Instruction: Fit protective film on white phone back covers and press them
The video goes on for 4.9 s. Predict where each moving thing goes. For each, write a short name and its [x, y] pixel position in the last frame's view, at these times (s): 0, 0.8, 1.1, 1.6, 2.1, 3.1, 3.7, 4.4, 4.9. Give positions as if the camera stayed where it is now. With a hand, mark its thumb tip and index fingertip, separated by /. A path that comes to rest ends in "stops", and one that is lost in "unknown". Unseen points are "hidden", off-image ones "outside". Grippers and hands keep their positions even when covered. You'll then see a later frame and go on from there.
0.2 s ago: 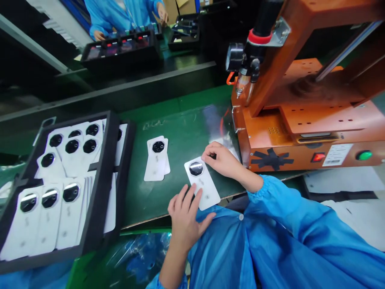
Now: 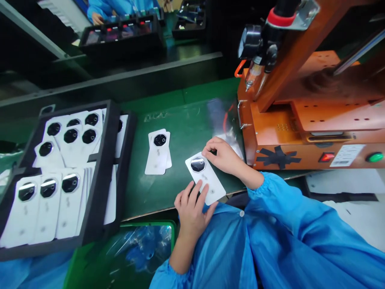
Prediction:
white phone back cover: [205, 178] [204, 178] [204, 178] [204, 177] [204, 178] [338, 216] outside outside [333, 122]
white phone back cover: [327, 134] [327, 134] [327, 134] [327, 134] [327, 134] [327, 134] [327, 134] [341, 130] [326, 171]
left hand: [214, 200]/[208, 186] [214, 200]/[208, 187] [215, 200]/[208, 186] [214, 200]/[208, 187] [212, 202]/[207, 188] [257, 157]/[261, 155] [324, 142]/[318, 127] [359, 141]/[351, 124] unknown
right hand: [203, 153]/[205, 157] [199, 158]/[201, 162] [199, 157]/[201, 162] [208, 161]/[205, 158] [223, 201]/[211, 192] [360, 252]/[352, 242] outside outside [354, 132]/[333, 127]

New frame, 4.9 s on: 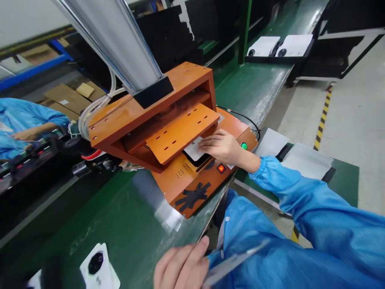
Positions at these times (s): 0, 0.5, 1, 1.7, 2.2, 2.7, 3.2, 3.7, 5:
white phone back cover: [197, 149] [194, 153] [201, 158] stops
white phone back cover: [220, 180] [232, 234] [223, 217] [214, 218] [242, 226] [296, 186] [289, 185] [292, 185] [274, 184]
right hand: [207, 151]/[200, 151] [201, 157]/[197, 155] [242, 156]/[238, 148] [254, 158]/[243, 148] [253, 207]/[241, 223] [295, 185]/[290, 180] [279, 186]/[277, 168] [279, 186]/[276, 173] unknown

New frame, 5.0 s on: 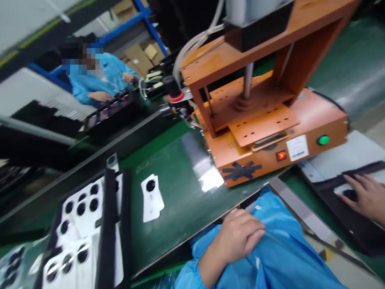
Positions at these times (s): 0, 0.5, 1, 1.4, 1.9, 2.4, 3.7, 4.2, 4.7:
white phone back cover: [112, 163] [112, 163] [112, 163] [112, 163] [112, 163] [112, 163] hidden [148, 159] [189, 213]
clear protective film: hidden hidden [182, 187] [182, 186] [178, 196] [188, 185] hidden hidden [187, 184]
left hand: [262, 232]/[265, 226] [213, 190]/[208, 177] [198, 220]/[197, 209] [198, 212]/[187, 199] [183, 219]/[179, 209] [195, 208]/[194, 203] unknown

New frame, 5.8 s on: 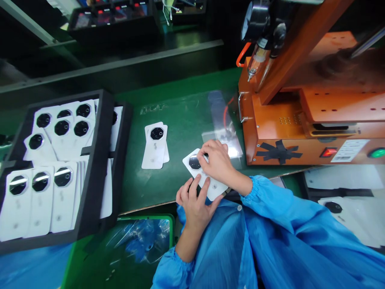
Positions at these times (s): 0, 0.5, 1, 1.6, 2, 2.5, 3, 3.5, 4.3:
white phone back cover: [333, 127] [333, 127] [333, 127] [361, 103] [301, 179] [280, 204] [289, 182] [300, 200] [354, 226]
white phone back cover: [205, 174] [205, 175] [223, 183] outside [330, 115] [323, 117] [335, 128] stops
left hand: [219, 195]/[209, 180] [219, 194]/[208, 180] [212, 196]/[223, 190] outside/[365, 85] [311, 176]/[297, 179] [266, 202]/[264, 210] [268, 185]/[264, 188] [264, 192]/[265, 195] [263, 210]/[274, 210]
right hand: [200, 154]/[200, 159] [201, 154]/[200, 158] [250, 207]/[235, 199] [380, 157]/[377, 142] [337, 121]/[320, 116] [322, 126]/[317, 118] [356, 175]/[374, 160] [351, 198]/[358, 182] [349, 224]/[348, 226]

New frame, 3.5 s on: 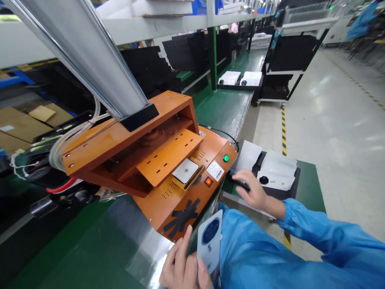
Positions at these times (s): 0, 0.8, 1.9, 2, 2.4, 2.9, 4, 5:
white phone back cover: [209, 245] [273, 180] [270, 180] stops
clear protective film: hidden hidden [134, 268] [133, 268] outside outside outside outside
left hand: [199, 258]/[203, 258] [217, 268]/[221, 257] [143, 288]/[144, 283] [144, 288]/[144, 279] [145, 288]/[119, 272] outside outside outside
right hand: [236, 193]/[230, 181] [271, 181]/[273, 181] [142, 288]/[144, 284] outside/[146, 283] outside outside [133, 283]/outside [135, 283]/[140, 286]

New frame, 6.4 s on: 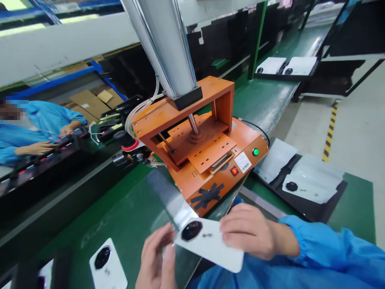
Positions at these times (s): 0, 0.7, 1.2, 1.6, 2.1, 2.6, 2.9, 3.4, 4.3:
white phone back cover: [220, 162] [220, 162] [220, 162] [220, 162] [220, 162] [220, 162] [212, 152] [228, 192] [227, 211]
white phone back cover: [209, 242] [262, 193] [268, 200] [268, 197] [268, 197] [261, 184] [242, 164] [208, 154] [213, 155]
left hand: [172, 234]/[171, 218] [204, 182]/[199, 184] [207, 181]/[204, 184] [208, 182]/[207, 185] [208, 182]/[208, 184] [215, 174]/[208, 172] [209, 148]/[206, 150] [219, 201]/[226, 209] [222, 228]/[223, 232]
right hand: [239, 246]/[222, 246] [287, 204]/[274, 202] [293, 211]/[281, 208] [290, 206]/[281, 205] [291, 208]/[280, 206] [284, 198]/[274, 194] [262, 174]/[252, 171] [219, 154]/[213, 153] [231, 176]/[231, 157]

